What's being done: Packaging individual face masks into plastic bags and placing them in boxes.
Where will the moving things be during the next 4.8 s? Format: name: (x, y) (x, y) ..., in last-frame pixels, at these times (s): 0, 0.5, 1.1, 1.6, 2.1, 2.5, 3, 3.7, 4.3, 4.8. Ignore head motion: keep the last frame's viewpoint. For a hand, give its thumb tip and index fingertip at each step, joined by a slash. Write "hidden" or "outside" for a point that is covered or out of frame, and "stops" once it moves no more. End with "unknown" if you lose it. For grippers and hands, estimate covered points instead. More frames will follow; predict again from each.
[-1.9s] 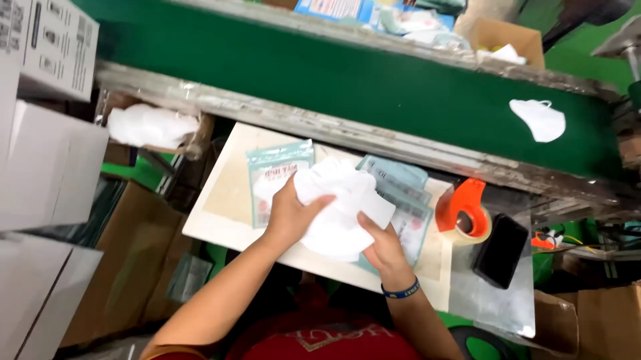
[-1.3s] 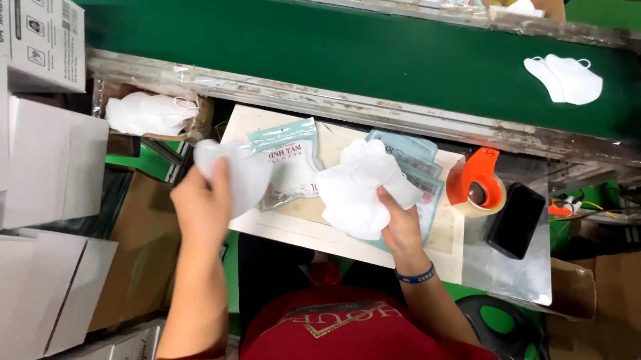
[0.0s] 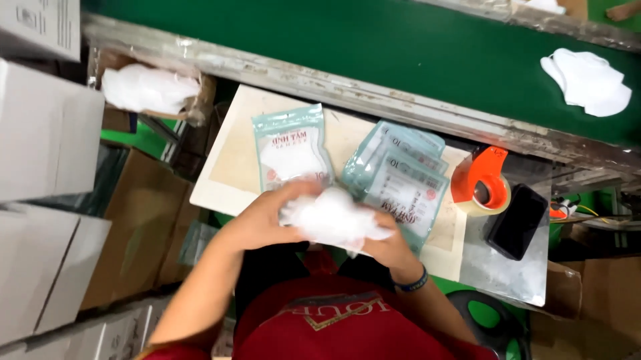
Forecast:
stack of white face masks: (334, 217) (315, 229) (320, 220) (324, 227) (385, 182) (374, 191) (367, 190) (364, 191) (369, 179) (357, 174)
left hand: (305, 225)/(305, 175) (309, 238)/(306, 197) (314, 232)/(308, 192) (304, 222)/(308, 192) (321, 204)/(324, 172) (335, 203)/(336, 187) (339, 208)/(330, 198) (352, 212)/(330, 207) (351, 217)/(348, 192) (246, 127)/(222, 125)
right hand: (358, 232)/(356, 206) (318, 240)/(325, 187) (331, 236)/(325, 205) (330, 215)/(336, 201) (383, 188)/(370, 202) (379, 186)/(353, 173) (374, 187)/(350, 176) (369, 194)/(348, 182) (365, 192)/(348, 174) (356, 184)/(352, 165)

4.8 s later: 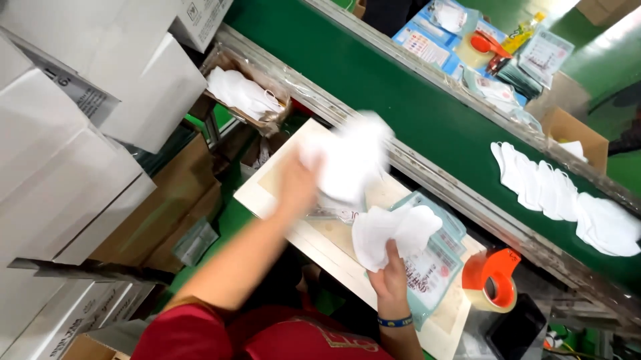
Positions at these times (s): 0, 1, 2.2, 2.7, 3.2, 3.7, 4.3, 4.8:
stack of white face masks: (394, 233) (368, 263) (382, 348) (386, 290) (376, 273) (379, 328) hidden hidden
teal printed zip bag: (430, 271) (430, 271) (435, 270) (439, 273) (436, 274) (370, 323) (375, 318) (364, 328)
left hand: (322, 156)/(299, 146) (355, 265)/(370, 229) (367, 346)/(376, 329) (378, 283)/(391, 273) (378, 282)/(387, 269) (372, 339)/(382, 341) (369, 323)/(368, 301) (363, 308)/(359, 301)
right hand: (391, 242)/(390, 224) (358, 272)/(378, 245) (418, 309)/(421, 300) (435, 298)/(427, 282) (386, 285)/(402, 262) (366, 351)/(370, 317) (386, 313)/(393, 304) (379, 308)/(379, 300)

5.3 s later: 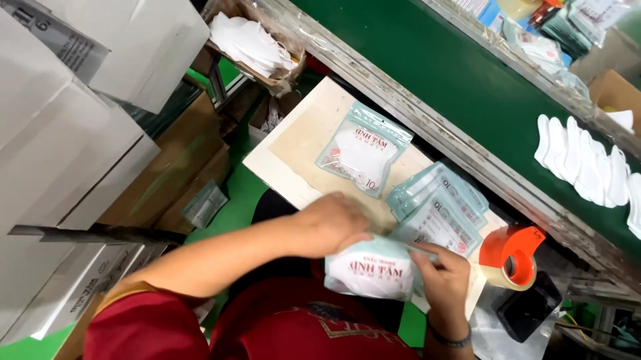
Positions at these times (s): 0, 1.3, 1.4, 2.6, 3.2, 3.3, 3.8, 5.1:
teal printed zip bag: (371, 268) (394, 177) stops
stack of white face masks: hidden (377, 166) (374, 170) (370, 182) (370, 214) (372, 211) (371, 206) (395, 199)
left hand: (368, 245)/(364, 233) (289, 86)/(295, 58) (273, 65)/(286, 45) (265, 37)/(271, 30) (302, 87)/(309, 81) (265, 53)/(266, 44) (254, 71)/(280, 58) (367, 216)/(399, 200)
right hand: (412, 255)/(411, 248) (382, 166)/(379, 152) (382, 167)/(381, 156) (378, 184)/(377, 169) (379, 212)/(375, 193) (384, 210)/(382, 192) (383, 205)/(378, 191) (430, 207)/(399, 190)

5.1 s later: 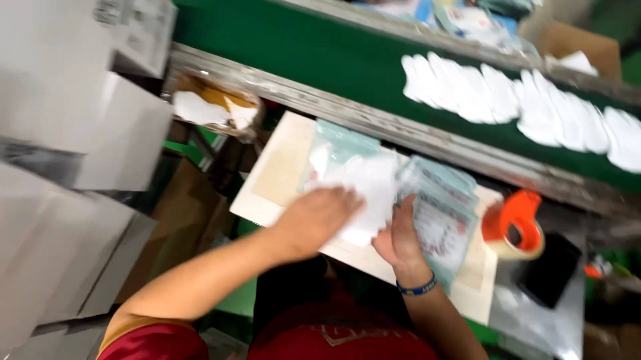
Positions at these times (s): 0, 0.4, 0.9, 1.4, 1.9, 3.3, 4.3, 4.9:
stack of white face masks: (363, 198) (353, 222) (346, 240) (350, 235) (397, 221) (383, 222) (359, 246) (400, 245)
left hand: (336, 224)/(359, 200) (339, 242)/(341, 190) (342, 248)/(341, 214) (343, 249)/(339, 210) (198, 107)/(196, 106) (360, 247)/(338, 215) (354, 256)/(353, 216) (369, 288)/(375, 230)
right hand: (402, 194)/(370, 186) (352, 244)/(362, 203) (346, 246)/(349, 218) (353, 257)/(353, 227) (391, 240)/(401, 218) (384, 244)/(389, 224) (362, 254)/(364, 232) (375, 266)/(376, 237)

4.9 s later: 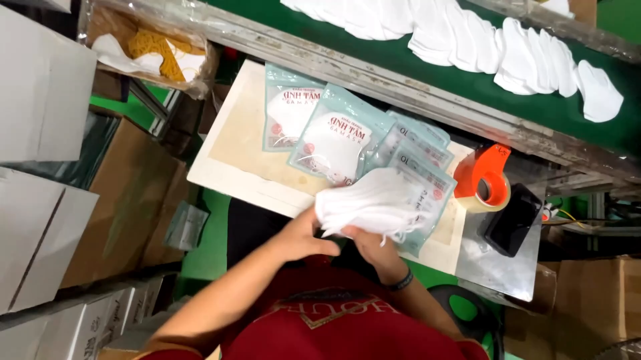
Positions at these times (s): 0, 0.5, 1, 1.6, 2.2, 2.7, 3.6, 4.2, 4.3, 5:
stack of white face masks: (369, 204) (318, 231) (362, 273) (357, 214) (397, 205) hidden hidden hidden hidden hidden
teal printed zip bag: (421, 195) (410, 186) (410, 184) (412, 196) (397, 206) (376, 248) (325, 139) (291, 119) stops
stack of white face masks: (353, 14) (353, 14) (353, 14) (353, 14) (353, 14) (353, 14) (353, 14) outside outside (301, 1)
left hand: (339, 249)/(343, 191) (313, 232)/(322, 213) (351, 269)/(357, 258) (355, 208)/(357, 195) (369, 219)/(380, 204) (365, 232)/(361, 206) (324, 94)/(323, 91) outside outside (291, 47)/outside
right hand: (345, 226)/(344, 197) (396, 229)/(397, 218) (398, 215)/(394, 203) (386, 216)/(387, 194) (361, 244)/(368, 211) (379, 237)/(379, 228) (376, 129)/(387, 128) (338, 76)/(349, 50) (326, 59)/(334, 31) (342, 54)/(361, 24)

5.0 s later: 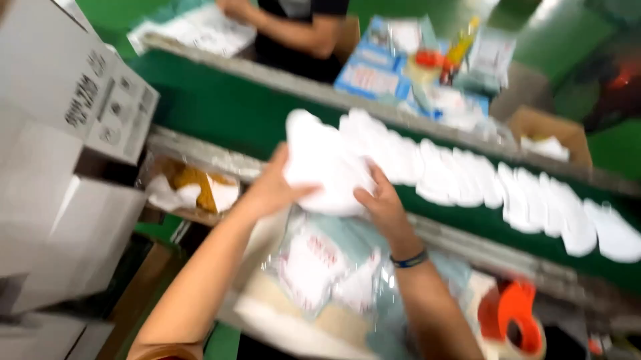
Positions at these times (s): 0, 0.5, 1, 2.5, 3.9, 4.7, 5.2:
stack of white face masks: (327, 167) (375, 353) outside outside (390, 327) hidden hidden
teal printed zip bag: (430, 357) (430, 357) (430, 357) (422, 318) outside outside outside
left hand: (317, 188)/(300, 146) outside/(372, 311) (367, 359)/(369, 330) outside (390, 348)/(393, 328) outside outside
right hand: (363, 188)/(380, 159) outside/(383, 316) outside/(390, 335) (425, 347)/(422, 329) (391, 355)/(393, 324) outside/(409, 356) outside/(429, 357)

